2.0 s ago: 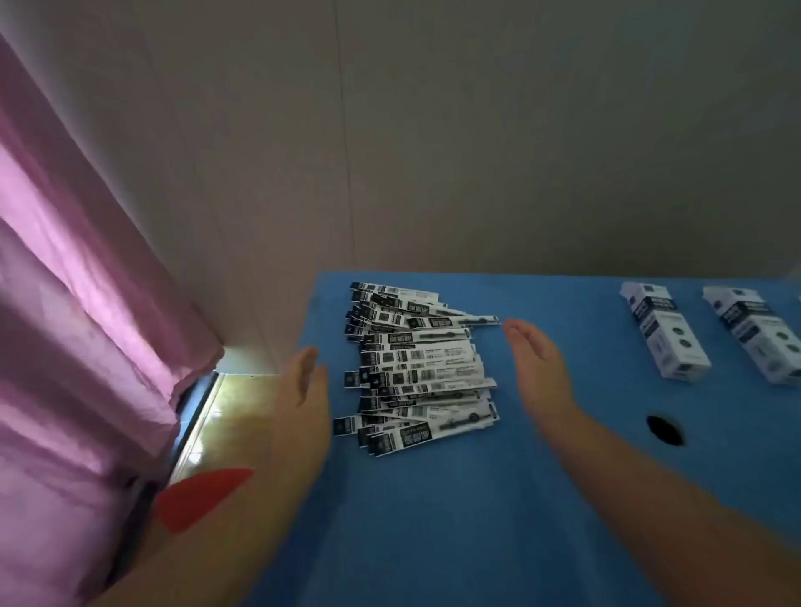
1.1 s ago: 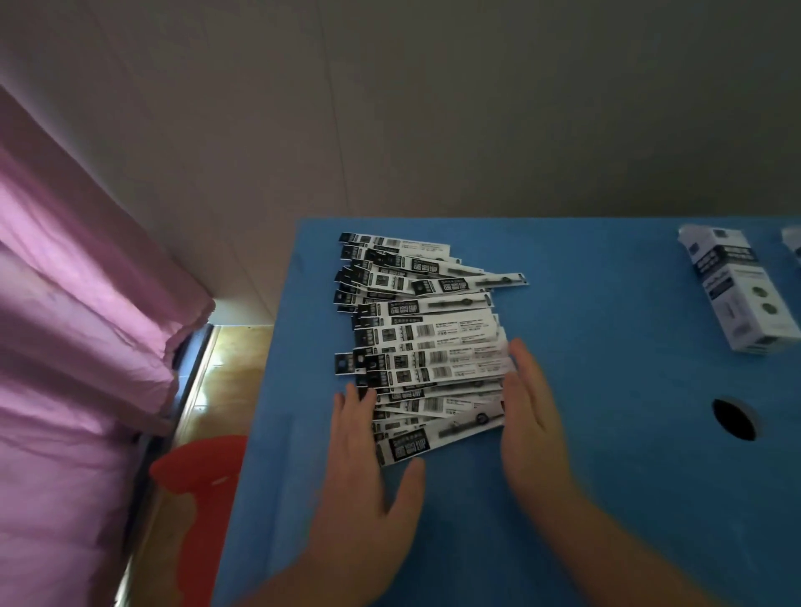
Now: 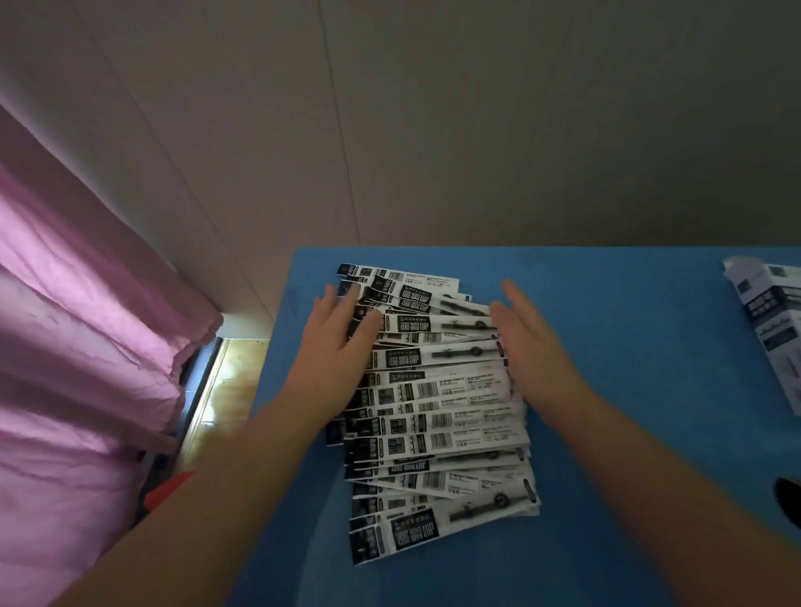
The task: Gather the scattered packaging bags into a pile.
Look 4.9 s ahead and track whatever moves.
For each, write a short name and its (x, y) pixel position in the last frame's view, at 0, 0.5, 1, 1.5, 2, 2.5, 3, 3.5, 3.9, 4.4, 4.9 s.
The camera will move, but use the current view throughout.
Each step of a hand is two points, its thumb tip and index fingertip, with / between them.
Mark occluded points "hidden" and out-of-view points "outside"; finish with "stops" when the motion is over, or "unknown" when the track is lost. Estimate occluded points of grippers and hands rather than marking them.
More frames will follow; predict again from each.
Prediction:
large pile of pen refill packets: (432, 394) (431, 393) (435, 396) (436, 405) (423, 382) (421, 358) (415, 343) stops
handful of pen refill packets: hidden hidden hidden hidden (445, 441) (434, 412) (426, 414) (420, 406) (420, 402) (430, 410) (436, 410)
left hand: (375, 308)/(355, 276) (369, 258)/(343, 242) (405, 278)/(404, 277) (406, 379)/(392, 318) (444, 500)/(456, 417) (418, 455)/(435, 434) (415, 460)/(432, 436) (409, 458)/(422, 424) (416, 450)/(423, 432) (411, 442)/(433, 424) (432, 453)/(441, 435)
right hand: (495, 303)/(502, 279) (489, 276)/(489, 258) (449, 265)/(436, 257) (515, 347)/(517, 305) (581, 495)/(570, 427) (667, 558)/(643, 474) (783, 606)/(737, 505) outside/(719, 536) (707, 590)/(666, 494) (685, 576)/(657, 480) (710, 589)/(682, 494)

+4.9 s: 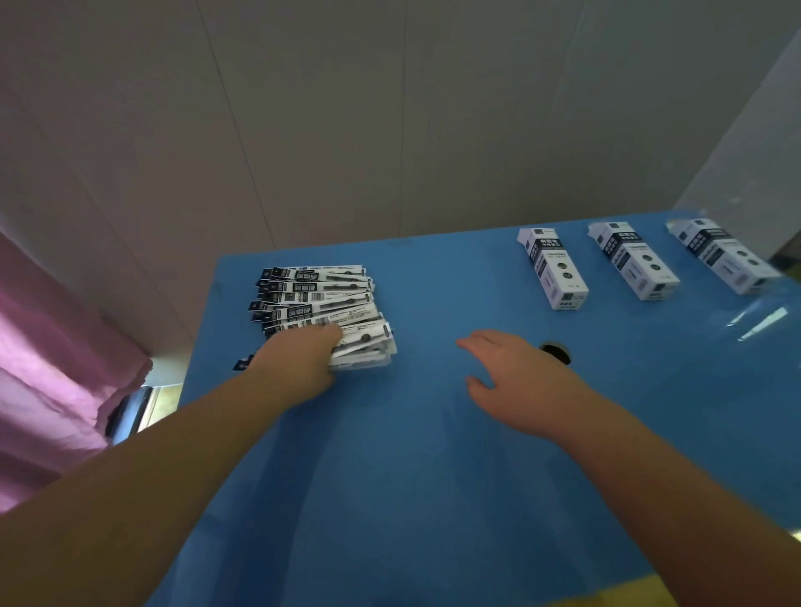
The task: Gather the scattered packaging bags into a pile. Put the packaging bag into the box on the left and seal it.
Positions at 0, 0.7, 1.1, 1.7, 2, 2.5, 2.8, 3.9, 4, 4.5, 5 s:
handful of pen refill packets: (335, 348) (428, 354) (557, 341) (659, 347) (660, 341) (658, 354) stops
white and black refill box: (554, 268) (554, 268) (554, 268) (554, 268) (554, 268) (554, 268) (550, 263) (670, 293) (673, 298) (664, 300) (675, 299)
small bunch of pen refill packets: hidden hidden hidden hidden hidden hidden hidden (685, 319) (691, 316) (738, 295) outside
left hand: (328, 364)/(332, 349) (428, 366)/(435, 363) (579, 345)/(581, 350) (692, 351)/(690, 338) (720, 363)/(680, 312) (649, 291)/(622, 262) (576, 263)/(526, 252) (693, 320)/(683, 290) (694, 326)/(686, 295) (670, 328)/(688, 293) (690, 325)/(688, 293)
right hand: (468, 370)/(459, 334) (577, 355)/(560, 324) (712, 338)/(687, 313) outside/(785, 274) outside/(776, 272) (773, 290)/(749, 271) (769, 289)/(745, 266) (709, 330)/(710, 331) (706, 326)/(725, 327) (725, 318)/(755, 310) outside

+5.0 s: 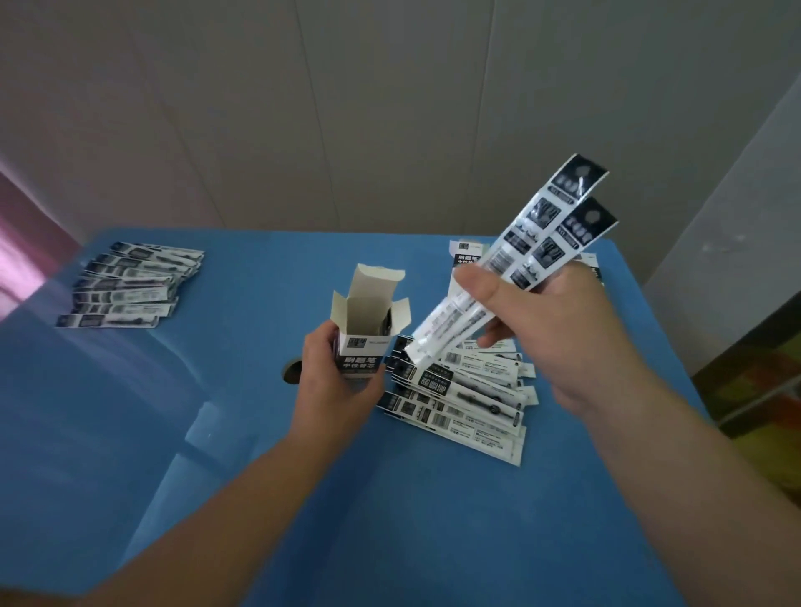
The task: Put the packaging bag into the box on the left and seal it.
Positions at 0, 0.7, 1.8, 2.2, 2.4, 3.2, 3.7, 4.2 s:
small bunch of pen refill packets: (513, 257) (388, 317) hidden hidden hidden hidden hidden hidden
small bunch of pen refill packets: hidden hidden (448, 381) (459, 364) (485, 315) (454, 253) (407, 293) hidden
right hand: (460, 268)/(461, 281) (403, 270)/(415, 266) (463, 393)/(461, 389) (479, 379)/(480, 386) (488, 344)/(488, 345) (423, 274)/(419, 290) (380, 307)/(393, 298) (423, 289)/(422, 291)

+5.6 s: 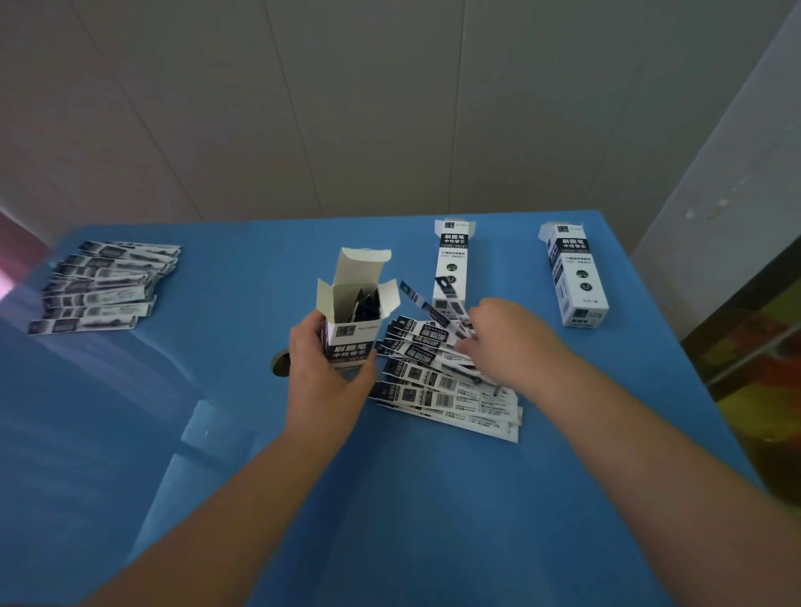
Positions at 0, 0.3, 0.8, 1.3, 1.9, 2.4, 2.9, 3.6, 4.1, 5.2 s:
small bunch of pen refill packets: (453, 318) (482, 279) (464, 219) (429, 221) (365, 304) hidden hidden hidden hidden hidden
small bunch of pen refill packets: hidden hidden hidden hidden hidden hidden (441, 347) (484, 282) (444, 223) (393, 272)
right hand: (455, 341)/(480, 349) (454, 293)/(464, 302) (417, 237)/(419, 251) (383, 246)/(391, 263) (383, 271)/(389, 278) (458, 353)/(470, 354) (469, 357)/(471, 369) (465, 300)/(463, 301) (414, 238)/(409, 246) (350, 281)/(372, 284)

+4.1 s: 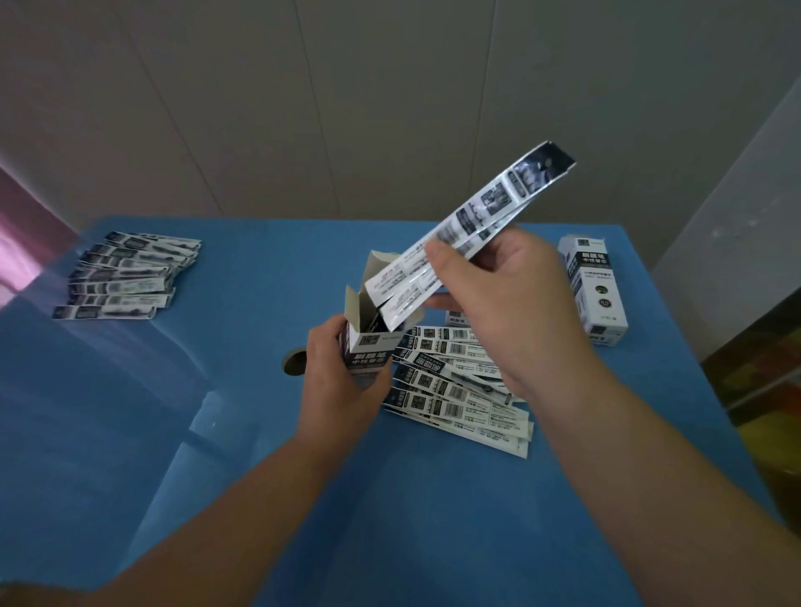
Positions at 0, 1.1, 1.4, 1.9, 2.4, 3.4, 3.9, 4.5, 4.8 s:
small bunch of pen refill packets: (466, 233) (411, 279) (382, 311) hidden hidden hidden hidden hidden hidden
small bunch of pen refill packets: hidden hidden hidden hidden (449, 362) (528, 251) (479, 227) (376, 306) (367, 311)
right hand: (434, 247)/(428, 255) (367, 286)/(389, 290) (392, 281)/(398, 286) (454, 368)/(469, 354) (472, 364)/(474, 373) (490, 283)/(490, 285) (447, 253)/(437, 259) (374, 279)/(386, 268) (360, 309)/(367, 304)

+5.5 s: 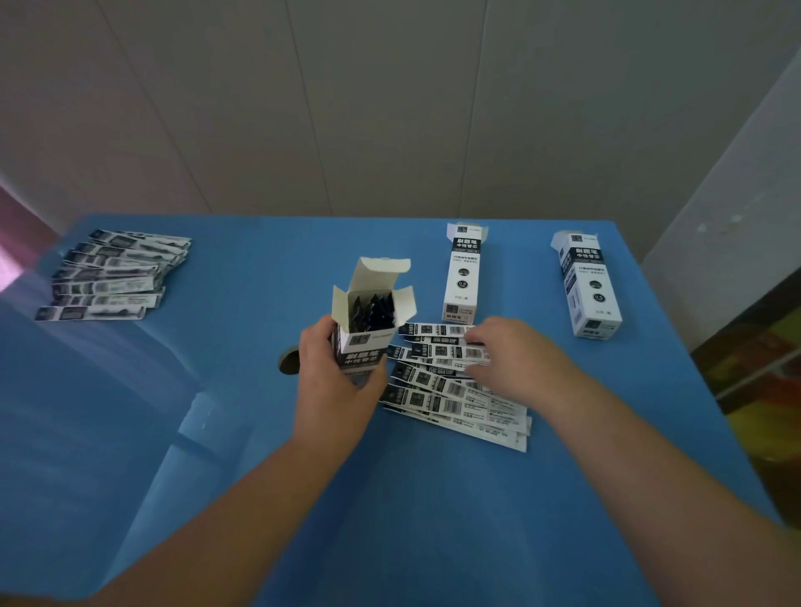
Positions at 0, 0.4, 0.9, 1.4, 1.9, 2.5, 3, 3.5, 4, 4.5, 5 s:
small bunch of pen refill packets: hidden (449, 348) (454, 338) (529, 214) (458, 234) (398, 278) (378, 297) hidden hidden hidden hidden
small bunch of pen refill packets: hidden hidden hidden (464, 344) (464, 344) (464, 344) (464, 344) (464, 344) (448, 341) (455, 334) (532, 232)
right hand: (468, 367)/(470, 350) (463, 359)/(464, 365) (478, 356)/(455, 344) (480, 246)/(486, 224) (405, 266)/(407, 257) (378, 292)/(396, 299) (371, 282)/(384, 286) (434, 273)/(429, 271) (465, 348)/(466, 349) (488, 342)/(473, 347) (482, 253)/(472, 244)

